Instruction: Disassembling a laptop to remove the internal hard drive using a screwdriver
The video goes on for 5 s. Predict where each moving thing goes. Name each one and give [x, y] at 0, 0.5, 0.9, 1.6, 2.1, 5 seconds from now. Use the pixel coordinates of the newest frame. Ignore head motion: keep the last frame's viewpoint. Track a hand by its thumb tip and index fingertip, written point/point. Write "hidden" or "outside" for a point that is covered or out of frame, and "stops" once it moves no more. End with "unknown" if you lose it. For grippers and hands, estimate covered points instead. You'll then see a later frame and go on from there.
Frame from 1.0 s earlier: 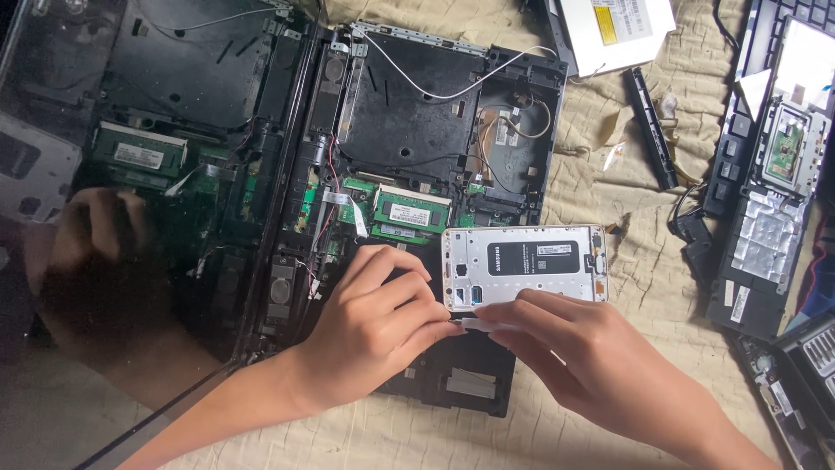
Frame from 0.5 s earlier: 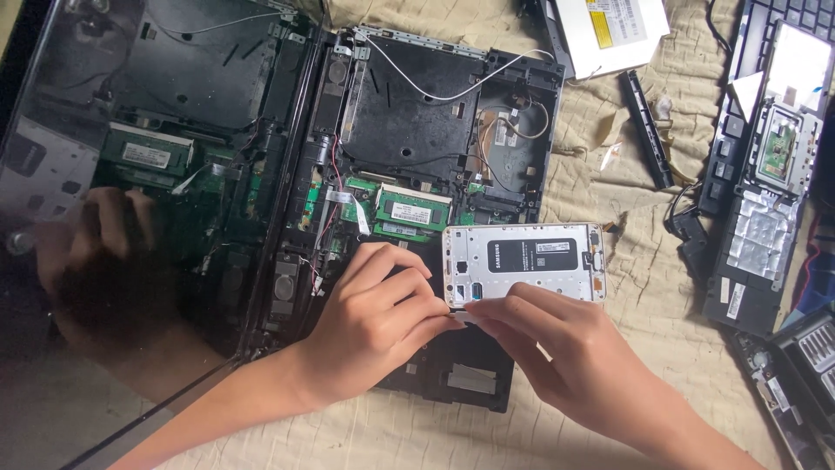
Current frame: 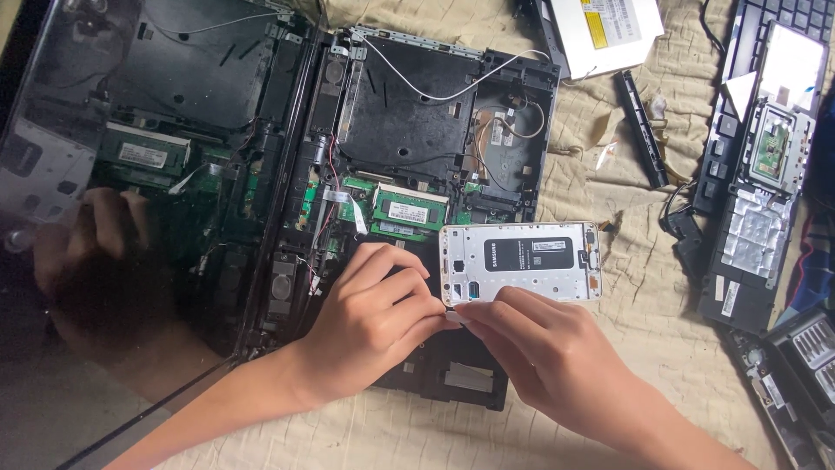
metal tweezers: [488, 324] [485, 325] [484, 325] [504, 330] hidden hidden
left hand: [458, 309]/[433, 312] [459, 307]/[433, 313] [466, 330]/[441, 307] [466, 330]/[450, 257] [451, 308]/[455, 237] [452, 309]/[456, 237]
right hand: [476, 326]/[462, 312] [471, 326]/[457, 312] [472, 335]/[457, 320] [506, 344]/[518, 338] [529, 179]/[558, 201] unknown

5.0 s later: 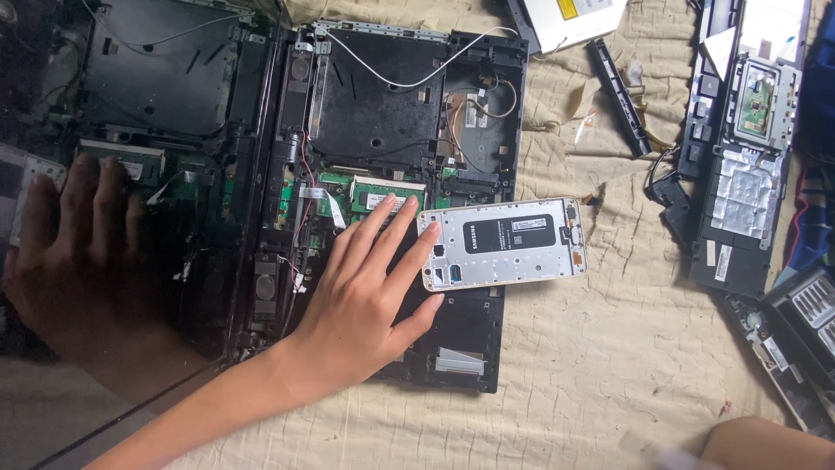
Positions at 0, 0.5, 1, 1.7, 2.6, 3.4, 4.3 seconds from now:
metal tweezers: hidden hidden hidden hidden hidden [513, 212] [495, 219]
left hand: [439, 298]/[436, 226] [444, 321]/[450, 250] [440, 298]/[454, 260] [445, 304]/[458, 258] [443, 300]/[457, 261] [444, 301]/[462, 257] [442, 293]/[465, 252]

